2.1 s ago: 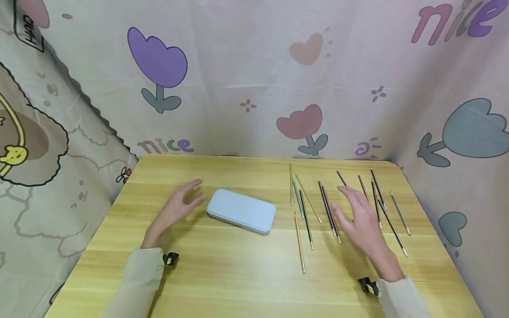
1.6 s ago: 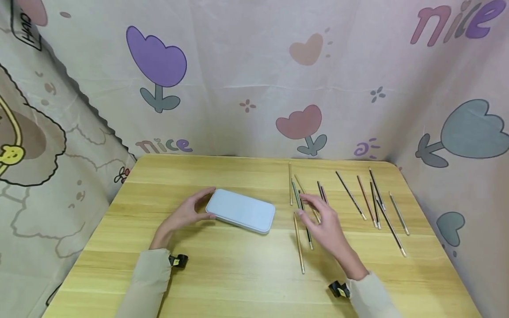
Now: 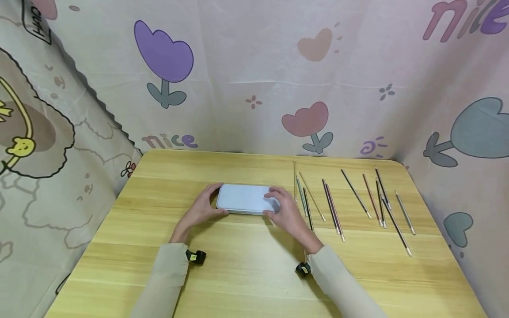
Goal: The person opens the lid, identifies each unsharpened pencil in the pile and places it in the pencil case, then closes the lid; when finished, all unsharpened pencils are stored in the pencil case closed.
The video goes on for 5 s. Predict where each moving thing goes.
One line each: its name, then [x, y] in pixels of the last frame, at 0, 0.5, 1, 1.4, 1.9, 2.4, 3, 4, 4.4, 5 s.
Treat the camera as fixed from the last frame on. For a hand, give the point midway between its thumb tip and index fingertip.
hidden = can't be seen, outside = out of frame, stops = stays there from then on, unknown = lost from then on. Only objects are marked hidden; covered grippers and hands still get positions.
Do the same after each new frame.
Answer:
light blue pencil case: [248, 200] [250, 198] [250, 198] [251, 198] [251, 199] [251, 199] [251, 198] [252, 192] stops
right hand: [259, 207] [248, 208] [247, 207] [248, 207] [252, 208] [247, 205] [251, 194] [280, 166] stops

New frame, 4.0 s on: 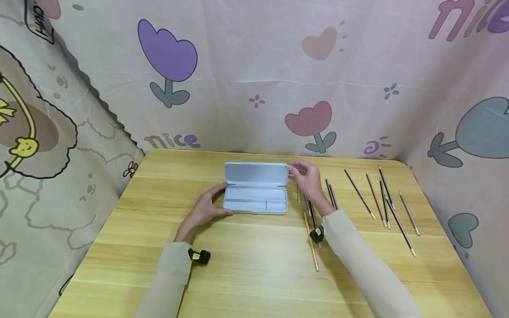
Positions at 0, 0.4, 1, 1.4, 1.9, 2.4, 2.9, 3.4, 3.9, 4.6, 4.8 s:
right hand: [283, 166] [285, 167] [284, 167] [283, 168] [283, 168] [295, 166] [323, 174] [357, 186] [369, 196] [360, 204] [360, 204]

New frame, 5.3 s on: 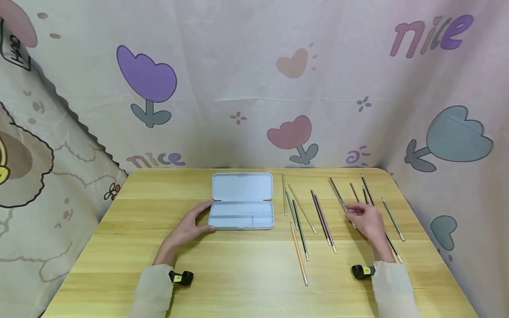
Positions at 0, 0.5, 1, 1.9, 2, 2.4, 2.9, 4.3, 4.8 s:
dark blue pencil: [343, 202] [342, 198] [337, 192] [325, 188] [322, 187] [305, 191] [289, 197] [251, 196] [240, 202]
right hand: [345, 213] [343, 208] [339, 204] [328, 203] [325, 203] [312, 206] [301, 210] [264, 202] [253, 206]

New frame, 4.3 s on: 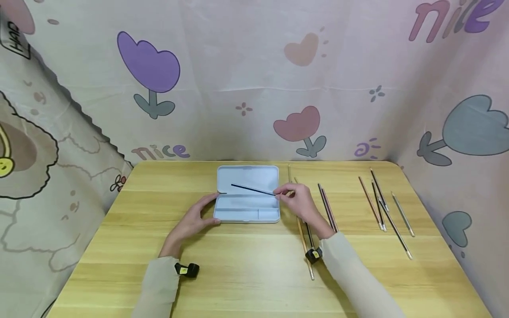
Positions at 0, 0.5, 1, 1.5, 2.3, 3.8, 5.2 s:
dark blue pencil: [256, 190] [245, 196] [245, 205] stops
right hand: [270, 197] [259, 200] [254, 206] [254, 206] [271, 200] [355, 190] [368, 210]

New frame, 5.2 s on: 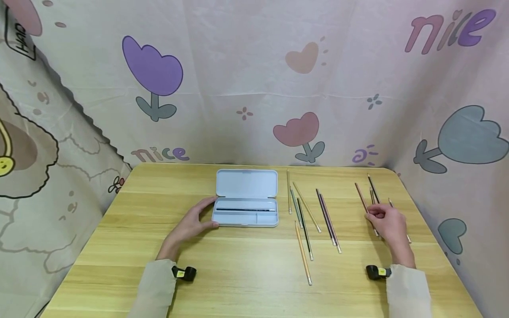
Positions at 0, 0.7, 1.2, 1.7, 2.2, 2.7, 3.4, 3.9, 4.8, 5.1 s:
red pencil: [367, 209] [364, 204] [365, 195] [348, 192] [330, 193] [313, 197] [286, 204] [266, 199] [247, 203] [246, 204]
right hand: [365, 214] [365, 210] [370, 204] [357, 202] [341, 202] [324, 205] [298, 210] [277, 203] [256, 204] [253, 204]

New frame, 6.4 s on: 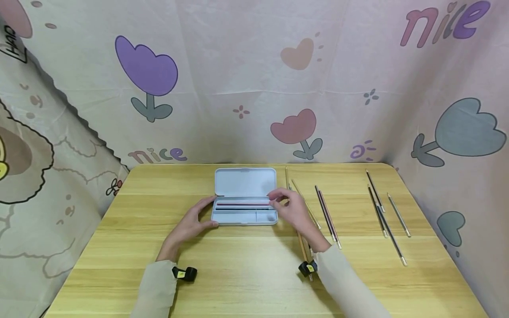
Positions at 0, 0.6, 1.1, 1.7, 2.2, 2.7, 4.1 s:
red pencil: [329, 219] [329, 219] [329, 219] [329, 219] [331, 218] [329, 218] [312, 199]
right hand: [265, 202] [288, 209] [318, 217] [334, 232] [336, 239] [335, 237] [324, 218]

